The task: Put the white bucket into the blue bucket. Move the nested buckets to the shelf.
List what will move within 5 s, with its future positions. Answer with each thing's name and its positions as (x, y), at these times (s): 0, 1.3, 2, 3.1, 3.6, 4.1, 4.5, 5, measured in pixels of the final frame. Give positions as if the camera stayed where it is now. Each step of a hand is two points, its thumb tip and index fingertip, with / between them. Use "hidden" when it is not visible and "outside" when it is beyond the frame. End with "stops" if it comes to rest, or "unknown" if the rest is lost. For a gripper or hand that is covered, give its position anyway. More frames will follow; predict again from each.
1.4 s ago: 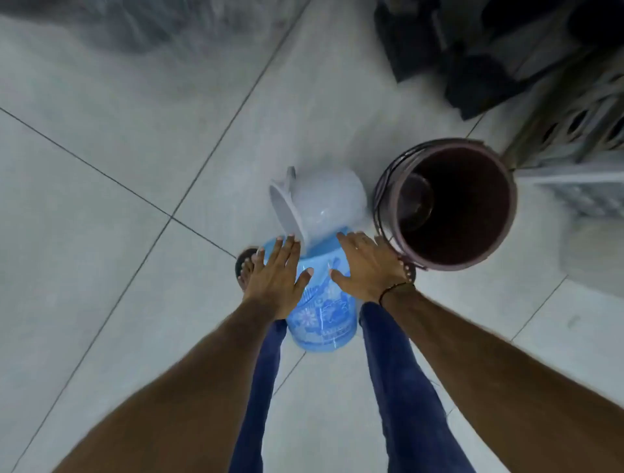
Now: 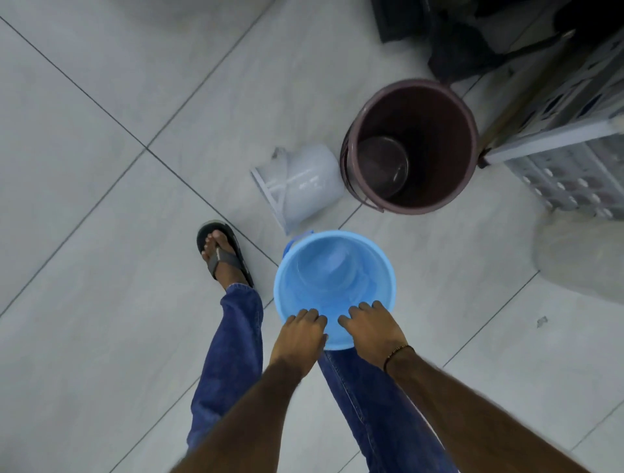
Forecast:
small white bucket: (299, 185) (276, 173) (285, 180) (326, 290) (325, 286) (333, 284) (424, 187) (401, 172)
light blue bucket: (334, 288) (336, 289) (336, 289) (336, 289) (333, 293) (354, 302) (521, 176) (437, 152)
left hand: (323, 330)/(321, 326) (253, 162)/(257, 163) (236, 209)/(243, 200) (301, 350)/(309, 332) (314, 255)/(312, 238) (328, 234)/(320, 229) (489, 44)/(462, 49) (410, 94)/(395, 94)
right hand: (367, 339)/(353, 327) (269, 142)/(272, 153) (296, 187)/(299, 195) (385, 355)/(378, 354) (370, 297)/(386, 294) (425, 303)/(440, 293) outside (495, 142)/(502, 149)

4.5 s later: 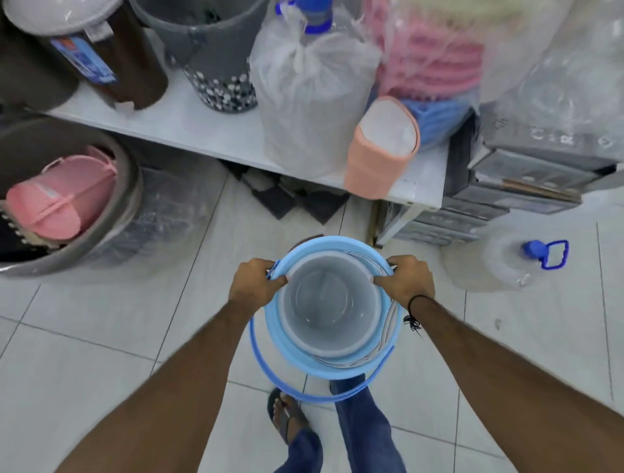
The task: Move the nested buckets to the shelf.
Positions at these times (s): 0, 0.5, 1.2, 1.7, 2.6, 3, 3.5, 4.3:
small white bucket: (330, 303) (322, 276) (318, 278) (317, 283) outside outside outside outside
light blue bucket: (333, 308) (325, 281) (324, 281) (321, 286) (10, 34) outside outside outside
dark brown bucket: (319, 276) (319, 276) (319, 276) (315, 287) (39, 90) outside outside outside
left hand: (288, 275)/(282, 278) (293, 263)/(287, 265) (293, 272)/(297, 281) (290, 286)/(284, 288) outside outside outside outside
right hand: (369, 277)/(377, 270) (349, 263)/(355, 264) (352, 264)/(355, 269) (350, 269)/(354, 272) outside/(173, 20) outside outside outside

